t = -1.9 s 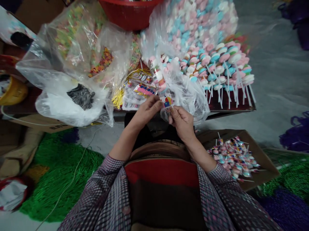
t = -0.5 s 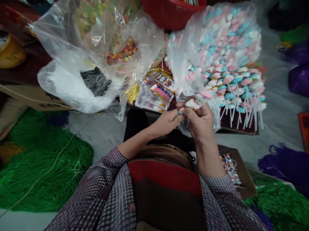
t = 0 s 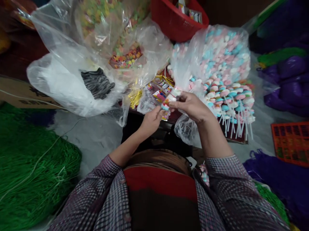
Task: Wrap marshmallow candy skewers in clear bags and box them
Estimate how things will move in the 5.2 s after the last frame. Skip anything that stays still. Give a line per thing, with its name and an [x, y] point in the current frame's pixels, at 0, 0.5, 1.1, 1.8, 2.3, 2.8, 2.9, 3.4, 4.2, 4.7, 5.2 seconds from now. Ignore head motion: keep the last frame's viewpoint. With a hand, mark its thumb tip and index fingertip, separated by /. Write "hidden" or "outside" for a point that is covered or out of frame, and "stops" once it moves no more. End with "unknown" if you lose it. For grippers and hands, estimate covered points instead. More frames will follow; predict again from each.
marshmallow skewer with blue base in clear wrapper: [172, 97] [148, 91] [145, 91] [144, 92] [143, 87] [144, 93] [143, 93] [150, 91] [165, 90] [177, 98] [181, 104]
gold twist tie: hidden hidden hidden hidden hidden [164, 81] [164, 80] [165, 87] [166, 105] [165, 109] [168, 115]
left hand: [167, 110]/[161, 115] [150, 98]/[150, 108] [149, 96]/[148, 107] [148, 97]/[148, 107] [146, 99]/[147, 105] [147, 98]/[148, 107] [147, 98]/[148, 107] [154, 97]/[152, 106] [165, 98]/[164, 109] [171, 105]/[168, 119] [173, 110]/[166, 125]
right hand: [165, 100]/[166, 98] [165, 78]/[164, 78] [171, 72]/[172, 77] [163, 74]/[166, 80] [140, 93]/[136, 96] [165, 77]/[164, 78] [165, 76]/[164, 79] [177, 78]/[177, 82] [170, 108]/[172, 107] [170, 110]/[172, 115] [168, 117]/[167, 117]

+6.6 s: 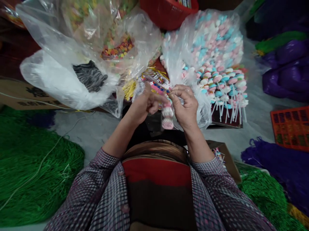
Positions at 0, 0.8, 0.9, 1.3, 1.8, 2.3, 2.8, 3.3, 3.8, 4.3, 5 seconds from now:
marshmallow skewer with blue base in clear wrapper: [167, 116] [221, 127] [228, 140] [214, 158] hidden hidden hidden hidden hidden hidden hidden
gold twist tie: [167, 95] [230, 144] [236, 156] hidden hidden hidden hidden hidden hidden hidden hidden
clear printed candy bag: hidden hidden [156, 92] [156, 92] [156, 92] [157, 88] [172, 103] [175, 103] [176, 102] [175, 101] [158, 94]
left hand: [150, 79]/[164, 103] [177, 103]/[180, 104] [165, 91]/[167, 94] [159, 81]/[154, 80] [157, 79]/[150, 80] [154, 73]/[150, 79] [175, 92]/[174, 90] [173, 99]/[166, 105] [179, 101]/[168, 105] [176, 98]/[166, 106] [160, 89]/[155, 99]
right hand: [169, 94]/[167, 96] [227, 139]/[231, 142] [234, 151]/[236, 152] [217, 149]/[220, 148] [211, 126]/[207, 121] [182, 109]/[177, 106] [176, 98]/[172, 103] [176, 100]/[175, 101] [185, 97]/[181, 104] [191, 90]/[191, 109] [206, 86]/[201, 91]

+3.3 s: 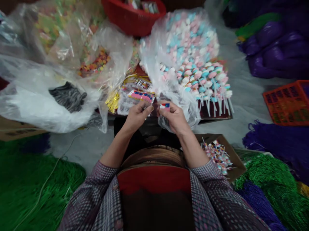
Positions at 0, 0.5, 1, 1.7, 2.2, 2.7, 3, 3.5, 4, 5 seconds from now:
clear printed candy bag: [159, 108] [159, 107] [158, 107] [141, 103] [135, 102] [141, 107] [144, 109] [162, 112] [154, 110] [156, 102]
pink and white marshmallow skewer: hidden hidden hidden [191, 79] [187, 80] [181, 103] [177, 107] [173, 112] [161, 112] [157, 105]
left hand: [155, 106]/[150, 112] [160, 108]/[152, 111] [156, 105]/[151, 112] [138, 99]/[139, 108] [134, 98]/[135, 106] unknown
right hand: [157, 107]/[158, 106] [165, 102]/[165, 108] [168, 95]/[175, 112] [188, 85]/[185, 90] [188, 101]/[184, 102] [191, 115]/[188, 118] [192, 116]/[188, 116] [193, 116]/[191, 116] [182, 120]/[180, 120] [166, 121]/[165, 124]

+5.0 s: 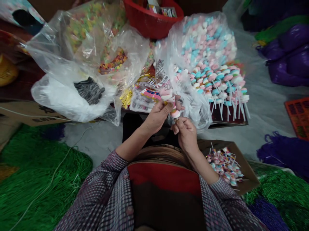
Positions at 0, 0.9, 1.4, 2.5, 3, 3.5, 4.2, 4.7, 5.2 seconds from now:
clear printed candy bag: [169, 100] [164, 92] [159, 92] [154, 95] [153, 86] [164, 86] [159, 86] [170, 95] [173, 103]
pink and white marshmallow skewer: [170, 103] [165, 95] [162, 96] [155, 96] [153, 86] [164, 86] [159, 86] [170, 95] [173, 103]
left hand: [174, 100]/[178, 94] [173, 87]/[173, 99] [158, 81]/[162, 74] [150, 74]/[159, 71] [170, 94]/[171, 95] [173, 107]/[168, 113] [177, 98]/[175, 88] [171, 106]/[169, 112] [172, 111]/[167, 117]
right hand: [178, 119]/[175, 122] [175, 114]/[170, 115] [174, 116]/[170, 115] [169, 118]/[163, 120] [168, 116]/[167, 116] [174, 112]/[171, 116] [171, 114]/[168, 118] [184, 104]/[183, 95] [178, 100]/[177, 93]

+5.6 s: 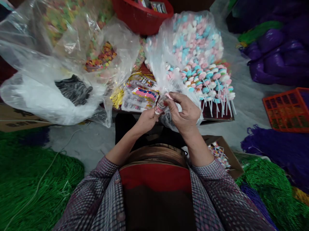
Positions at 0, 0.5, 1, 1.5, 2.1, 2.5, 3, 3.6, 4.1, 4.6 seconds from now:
clear printed candy bag: [163, 103] [166, 102] [143, 75] [145, 85] [149, 85] [174, 98] [161, 90] [124, 85] [127, 85] [149, 87]
pink and white marshmallow skewer: [163, 103] [166, 102] [143, 75] [145, 85] [149, 85] [174, 98] [161, 90] [124, 85] [127, 85] [149, 87]
gold twist tie: hidden hidden hidden hidden hidden hidden hidden [147, 76] [147, 77] [146, 99]
left hand: [164, 110]/[158, 118] [167, 112]/[163, 116] [156, 86]/[159, 97] [162, 95]/[165, 101] [162, 103]/[160, 110] [171, 114]/[167, 119] [152, 104]/[153, 109] [129, 93]/[130, 100] [130, 94]/[132, 101] unknown
right hand: [166, 100]/[164, 96] [172, 94]/[171, 93] [156, 112]/[154, 110] [158, 111]/[154, 115] [166, 111]/[164, 110] [163, 103]/[163, 93] [148, 98]/[152, 93] [149, 80]/[149, 83] [147, 76]/[149, 80] [146, 102]/[146, 104]

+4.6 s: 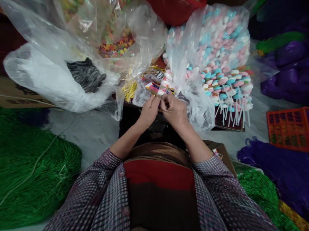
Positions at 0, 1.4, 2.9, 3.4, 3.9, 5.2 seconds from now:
clear printed candy bag: [165, 83] [178, 86] [177, 97] [229, 143] [215, 164] hidden
pink and white marshmallow skewer: [165, 83] [178, 86] [177, 97] [229, 143] [215, 164] hidden
gold twist tie: [160, 96] [170, 101] [178, 117] hidden hidden hidden
right hand: [160, 99]/[159, 101] [171, 101]/[169, 106] [178, 115]/[179, 118] [228, 143]/[227, 147] [224, 162]/[229, 167] [158, 86]/[155, 84]

